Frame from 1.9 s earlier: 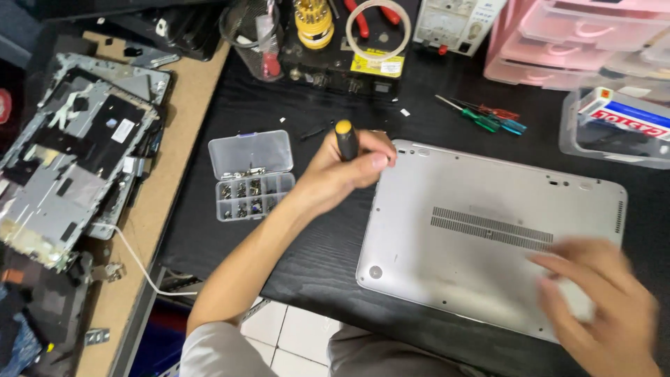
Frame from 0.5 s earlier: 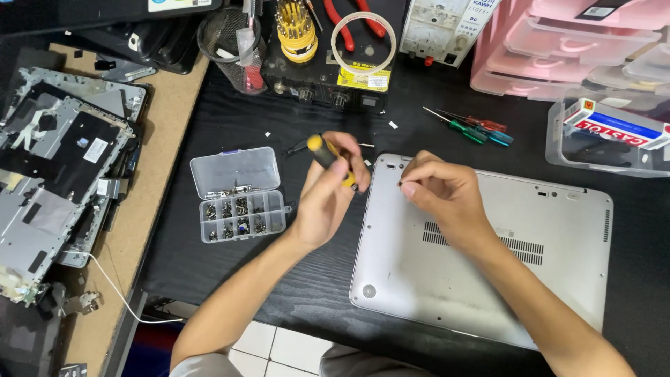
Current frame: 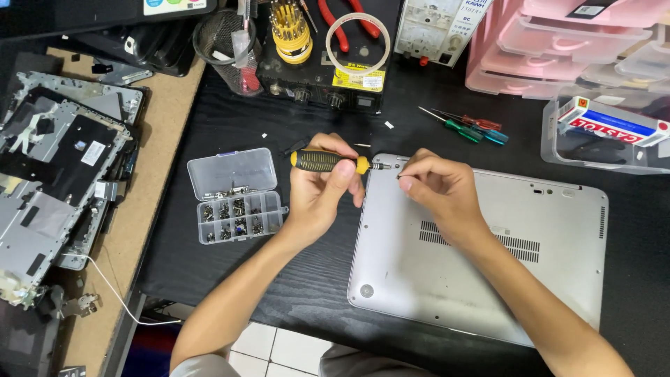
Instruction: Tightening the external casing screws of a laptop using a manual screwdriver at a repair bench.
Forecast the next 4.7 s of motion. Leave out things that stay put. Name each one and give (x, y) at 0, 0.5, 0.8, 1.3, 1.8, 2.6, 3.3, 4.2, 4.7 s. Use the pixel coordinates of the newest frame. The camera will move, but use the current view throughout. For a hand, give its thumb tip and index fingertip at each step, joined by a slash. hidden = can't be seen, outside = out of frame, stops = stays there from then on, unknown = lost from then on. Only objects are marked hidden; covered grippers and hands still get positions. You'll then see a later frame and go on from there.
black and yellow screwdriver: (335, 162) (339, 167) (340, 168) (341, 168) (333, 159) (303, 297) (318, 302) (321, 307) (323, 306)
tiny black screw: (398, 177) (402, 173) (402, 172) (400, 171) (400, 166) (345, 297) (352, 300) stops
left hand: (347, 160)/(354, 155) (353, 165)/(359, 158) (356, 165)/(361, 158) (356, 166)/(363, 160) (344, 155)/(352, 150) (327, 298)/(321, 286) (337, 300)/(333, 294) (342, 301)/(338, 295) (344, 302)/(338, 296)
right hand: (399, 178)/(397, 180) (403, 175)/(399, 176) (402, 174)/(399, 174) (402, 175)/(398, 173) (407, 165)/(401, 164) (375, 353)/(370, 304) stops

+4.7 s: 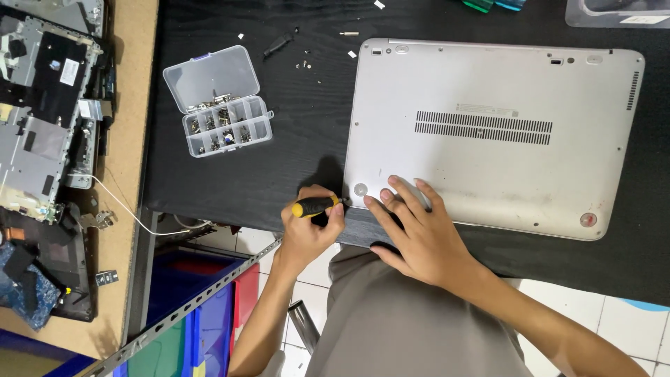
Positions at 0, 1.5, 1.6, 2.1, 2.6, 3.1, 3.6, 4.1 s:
left hand: (338, 201)/(332, 196) (343, 214)/(314, 206) (334, 207)/(315, 209) (328, 206)/(323, 211) (323, 207)/(328, 194) (342, 206)/(335, 191) (345, 210)/(332, 201) (351, 216)/(334, 195)
right hand: (370, 247)/(364, 200) (325, 195)/(333, 206) (322, 199)/(331, 207) (315, 204)/(324, 215) (321, 207)/(289, 213) (324, 202)/(316, 206) (330, 192)/(327, 204) (319, 213)/(333, 208)

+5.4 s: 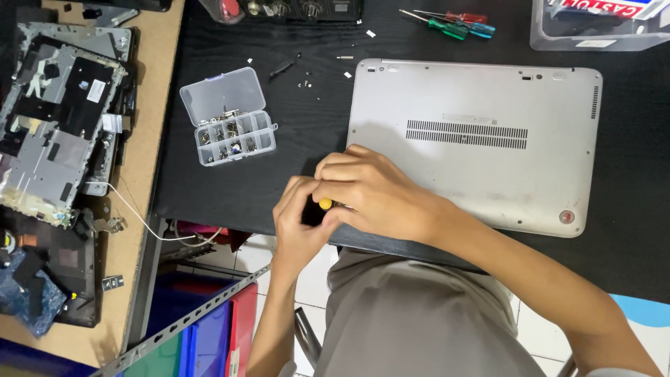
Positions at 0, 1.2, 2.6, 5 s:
black and yellow screwdriver: (329, 203) (320, 204) (326, 201) (296, 86)
left hand: (348, 205)/(330, 193) (333, 197)/(329, 199) (329, 204)/(328, 209) (287, 96)/(294, 83)
right hand: (317, 227)/(324, 203) (317, 212)/(313, 203) (319, 205)/(317, 202) (583, 352)/(578, 343)

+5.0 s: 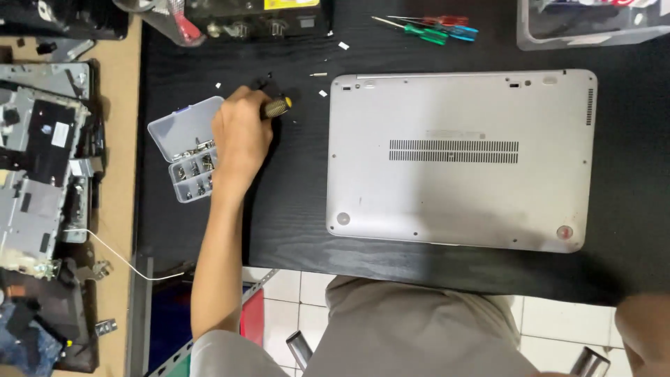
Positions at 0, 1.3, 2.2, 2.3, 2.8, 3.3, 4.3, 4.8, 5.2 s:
black and yellow screwdriver: (271, 109) (256, 88) (227, 76) (231, 84) (300, 137) (502, 136) (476, 70) outside outside
tiny black screw: hidden hidden hidden hidden hidden hidden hidden outside (575, 6)
left hand: (263, 121)/(269, 107) (259, 96)/(266, 89) (274, 83)/(270, 82) (281, 99)/(276, 86) (368, 149)/(357, 107) (567, 40)/outside (561, 2)/outside outside outside
right hand: (592, 365)/(587, 355) (596, 113)/(580, 102) (576, 101)/(554, 95) (578, 103)/(554, 98) (489, 157)/(481, 142) (602, 55)/(580, 46) (554, 15)/(538, 23) outside (583, 11)/(575, 14)

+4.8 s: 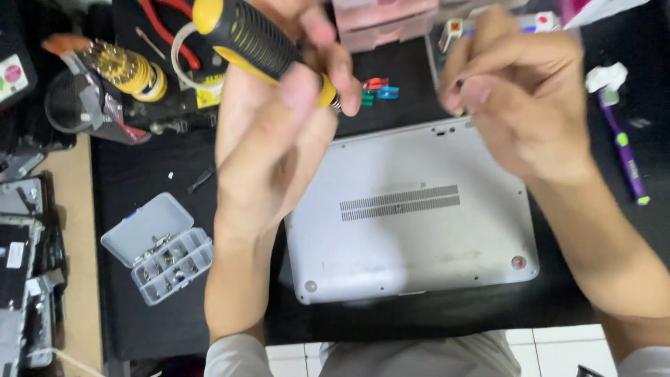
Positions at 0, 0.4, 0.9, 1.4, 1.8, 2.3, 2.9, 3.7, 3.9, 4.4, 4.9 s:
black and yellow screwdriver: (277, 58) (326, 116) (337, 132) (344, 109) (331, 118) (317, 111) (328, 85) (313, 86) (324, 87) (331, 93) (507, 215)
tiny black screw: (459, 84) (451, 105) (448, 113) (428, 103) (428, 107) (434, 102) (421, 96) (415, 96) (416, 97) (408, 101) (552, 250)
left hand: (305, 86)/(304, 8) (374, 130)/(366, 91) (387, 140)/(372, 100) (389, 102)/(369, 83) (382, 111)/(358, 91) (364, 100)/(345, 86) (345, 84)/(337, 79) (316, 85)/(313, 78) (323, 83)/(320, 82) (344, 78)/(327, 84) (525, 238)/(520, 219)
right hand: (460, 85)/(457, 84) (458, 109)/(453, 110) (456, 115)/(449, 114) (432, 109)/(428, 105) (422, 108)/(423, 102) (433, 101)/(433, 97) (436, 87)/(424, 97) (433, 77)/(435, 99) (431, 81)/(433, 101) (432, 101)/(432, 82) (640, 200)/(621, 203)

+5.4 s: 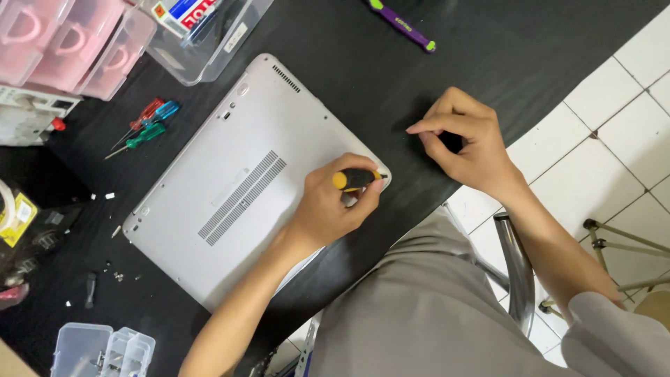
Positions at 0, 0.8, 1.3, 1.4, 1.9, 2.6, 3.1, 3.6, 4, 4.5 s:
black and yellow screwdriver: (358, 179) (363, 185) (366, 185) (366, 185) (366, 183) (365, 181) (367, 178) (374, 182) (374, 182) (385, 182)
left hand: (382, 179)/(378, 171) (382, 181)/(379, 173) (386, 183)/(382, 173) (386, 183)/(382, 172) (387, 182)/(381, 171) (384, 184)/(378, 171) (385, 182)/(380, 175) (393, 190)/(374, 181) (382, 181)/(382, 177) (391, 182)/(379, 184)
right hand: (418, 130)/(412, 131) (422, 128)/(414, 130) (422, 128)/(414, 129) (422, 128)/(414, 129) (421, 128)/(413, 129) (406, 157)/(403, 154) (404, 180)/(376, 143) (373, 197)/(360, 177) (374, 179)/(347, 181) (381, 210)/(373, 179)

